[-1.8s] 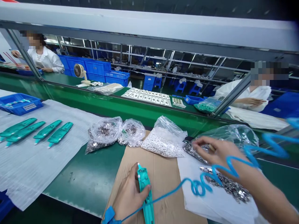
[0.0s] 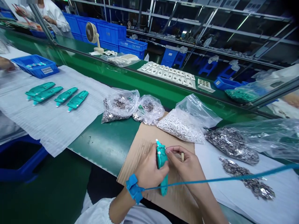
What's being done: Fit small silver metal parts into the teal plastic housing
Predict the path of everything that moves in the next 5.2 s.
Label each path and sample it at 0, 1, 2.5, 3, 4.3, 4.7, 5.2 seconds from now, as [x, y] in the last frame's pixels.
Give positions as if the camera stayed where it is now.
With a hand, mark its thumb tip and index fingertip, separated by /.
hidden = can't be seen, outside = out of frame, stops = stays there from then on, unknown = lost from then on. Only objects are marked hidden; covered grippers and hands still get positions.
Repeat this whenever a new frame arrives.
teal plastic housing: [163, 167] [162, 166] [161, 164] [161, 164] [161, 165] [152, 161] [148, 170]
left hand: [167, 162]/[166, 152] [168, 162]/[165, 152] [168, 159]/[166, 149] [165, 158]/[165, 145] [164, 157]/[161, 143] [154, 155]/[145, 134] [147, 157]/[140, 135]

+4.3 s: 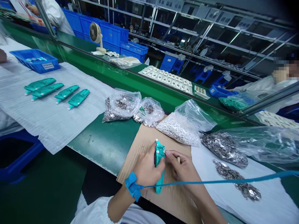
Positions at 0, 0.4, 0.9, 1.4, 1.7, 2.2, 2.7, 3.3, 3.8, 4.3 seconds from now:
teal plastic housing: [160, 166] [152, 161] [148, 170] [147, 172] [150, 171] [151, 169] [154, 166] [152, 171] [153, 168] [154, 166]
small wooden stick tool: [178, 160] hidden hidden hidden hidden hidden [173, 165] [175, 164] [177, 163] hidden
small silver metal part: hidden hidden hidden hidden hidden [142, 118] [157, 161] [156, 162] [159, 155] [161, 160]
left hand: [164, 157]/[160, 144] [154, 155]/[145, 135] [147, 157]/[141, 136] [140, 172]/[150, 161] [144, 176]/[150, 170] [148, 174]/[149, 166] [154, 166]/[156, 161] [157, 156]/[154, 162] [148, 159]/[153, 157] [146, 165]/[154, 164]
right hand: [164, 152]/[161, 156] [151, 116]/[148, 118] [118, 108]/[120, 104] [119, 107]/[121, 103] [119, 102]/[121, 100] [142, 120]/[141, 122] [159, 162]/[158, 165] [164, 164]/[156, 162] [164, 157]/[161, 158] [164, 162]/[160, 164]

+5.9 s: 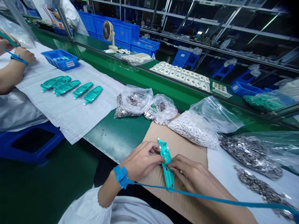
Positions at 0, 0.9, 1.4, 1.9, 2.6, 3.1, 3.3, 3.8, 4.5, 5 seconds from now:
small wooden stick tool: hidden hidden hidden hidden hidden [188, 135] [200, 156] hidden hidden hidden
small silver metal part: hidden hidden hidden hidden hidden [168, 133] [181, 150] [188, 151] [169, 167] hidden

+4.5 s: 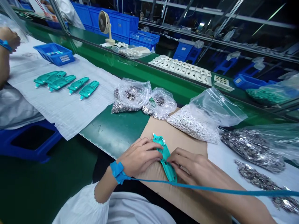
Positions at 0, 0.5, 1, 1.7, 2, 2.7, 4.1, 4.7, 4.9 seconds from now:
teal plastic housing: [165, 159] [164, 158] [165, 159] [162, 158] [162, 153] [165, 157] [167, 158] [169, 159] [170, 158]
small silver metal part: hidden hidden hidden hidden hidden hidden [257, 175] [183, 175] [177, 175]
left hand: [160, 159]/[163, 159] [160, 159]/[161, 160] [160, 159]/[161, 160] [154, 155]/[161, 159] [153, 155]/[161, 155] [157, 160]/[163, 157] [159, 159]/[163, 158] [163, 160]/[169, 159] [166, 161]/[169, 160]
right hand: [173, 164]/[169, 168] [172, 162]/[167, 164] [176, 157]/[173, 159] [228, 85]/[228, 95] unknown

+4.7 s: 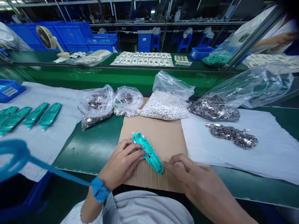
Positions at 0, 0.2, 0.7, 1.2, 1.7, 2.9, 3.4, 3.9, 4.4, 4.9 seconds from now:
small wooden stick tool: hidden hidden hidden hidden [187, 156] hidden [147, 158] [146, 159] [151, 164] [156, 168]
small silver metal part: [163, 162] [159, 164] [160, 170] [159, 172] hidden hidden hidden hidden hidden hidden
left hand: [143, 157]/[149, 153] [145, 157]/[150, 153] [148, 158]/[151, 153] [149, 159]/[151, 154] [149, 160]/[152, 154] [149, 160]/[150, 155] [149, 163]/[150, 156] [149, 163]/[150, 156] [150, 161]/[149, 155] [154, 172]/[152, 151]
right hand: [184, 171]/[164, 166] [179, 171]/[158, 165] [169, 172]/[161, 172] [166, 174]/[160, 175] [186, 144]/[178, 162] [154, 129]/[159, 148] [162, 127]/[151, 124] [157, 127]/[148, 130] [145, 136]/[148, 140] [193, 144]/[190, 143]

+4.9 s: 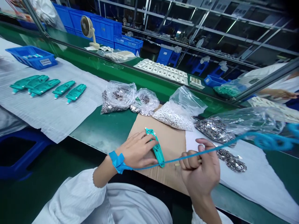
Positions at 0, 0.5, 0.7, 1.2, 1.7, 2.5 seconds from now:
small wooden stick tool: [164, 158] [167, 163] [167, 163] [166, 164] [165, 166] hidden
left hand: [159, 162]/[159, 146] [164, 169]/[160, 149] [164, 169]/[160, 149] [164, 171]/[161, 149] [163, 168]/[162, 146] [161, 166]/[162, 146]
right hand: [201, 143]/[200, 143] [182, 144]/[182, 145] [182, 146]/[182, 146] [176, 150]/[177, 152] [180, 154]/[181, 158] [170, 156]/[169, 163]

